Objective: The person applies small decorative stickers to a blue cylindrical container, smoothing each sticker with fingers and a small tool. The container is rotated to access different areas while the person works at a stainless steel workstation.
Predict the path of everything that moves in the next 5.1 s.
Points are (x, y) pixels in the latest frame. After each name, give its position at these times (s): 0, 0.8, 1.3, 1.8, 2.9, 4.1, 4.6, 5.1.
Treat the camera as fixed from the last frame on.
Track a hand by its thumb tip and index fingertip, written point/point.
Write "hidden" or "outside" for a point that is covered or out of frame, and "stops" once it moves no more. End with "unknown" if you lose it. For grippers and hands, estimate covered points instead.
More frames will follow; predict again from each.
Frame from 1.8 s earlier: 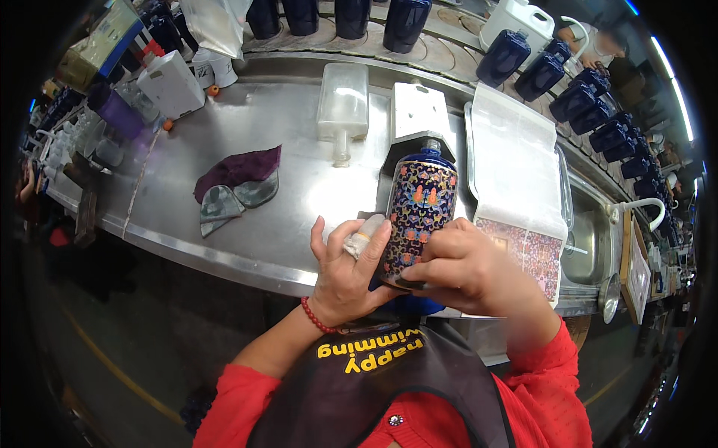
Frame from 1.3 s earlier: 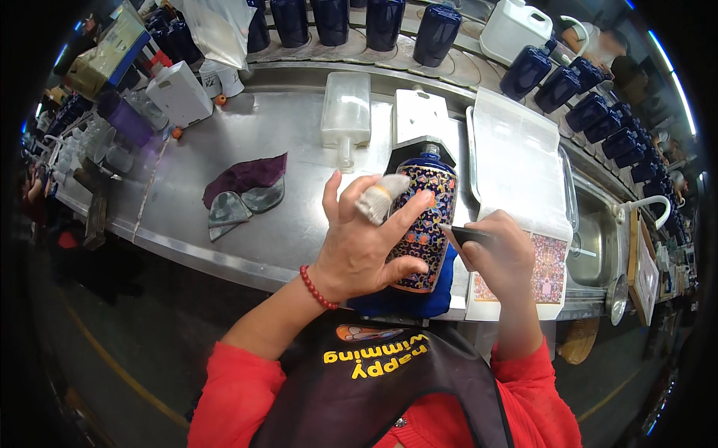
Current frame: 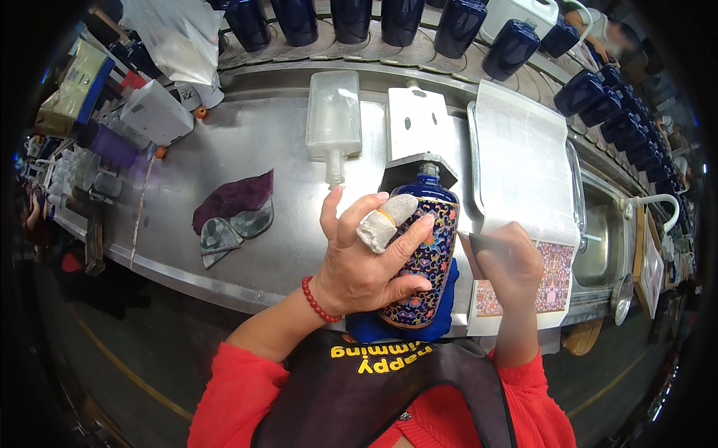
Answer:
small black squeegee tool: (477, 250) (470, 221) (466, 228) (480, 222) (421, 297) (462, 249) stops
left hand: (432, 287)/(424, 221) (429, 281)/(417, 213) (419, 283)/(406, 213) (420, 302)/(423, 237) (408, 265)/(416, 190) (408, 324)/(397, 250) (428, 321)/(411, 225) (435, 315)/(415, 222)
right hand: (476, 252)/(483, 236) (461, 240)/(440, 211) (452, 247)/(434, 222) (476, 231)/(471, 204) (435, 299)/(419, 286) (453, 272)/(436, 240) (453, 269)/(436, 233) (454, 264)/(435, 228)

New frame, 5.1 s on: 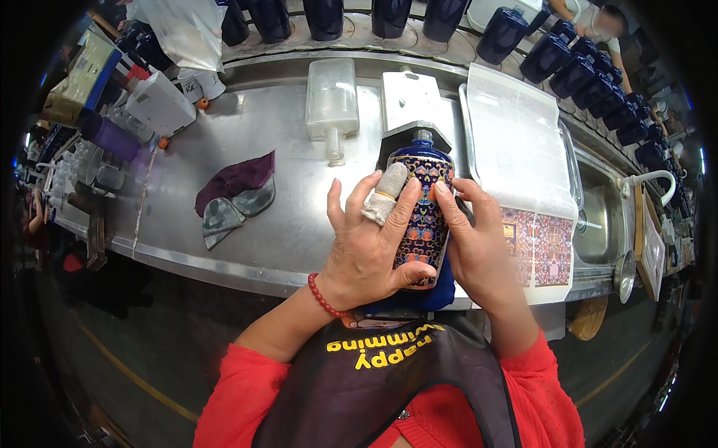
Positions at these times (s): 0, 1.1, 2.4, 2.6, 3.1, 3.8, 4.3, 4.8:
small black squeegee tool: (463, 208) (461, 216) (458, 242) (458, 247) (456, 254) (456, 255) (449, 265) (436, 255)
right hand: (453, 229)/(432, 190) (454, 236)/(430, 198) (448, 261)/(427, 229) (448, 264)/(427, 231) (445, 270)/(426, 240) (445, 271)/(426, 241) (454, 271)/(452, 260) (453, 272)/(441, 265)

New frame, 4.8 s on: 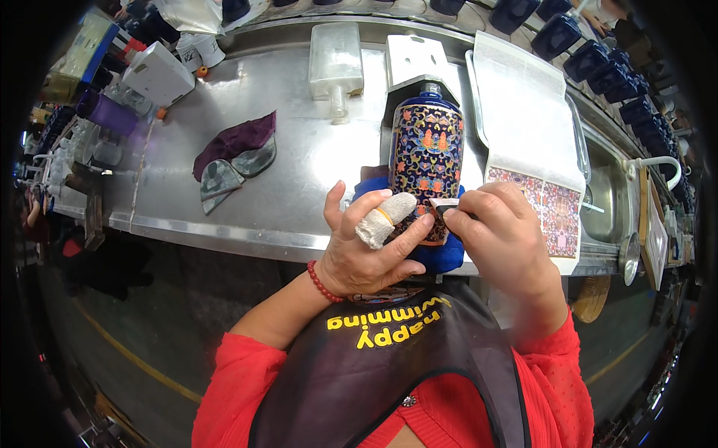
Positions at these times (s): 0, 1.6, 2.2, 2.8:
small black squeegee tool: (447, 211) (464, 217) stops
right hand: (464, 230)/(452, 220) (476, 228)/(472, 210) stops

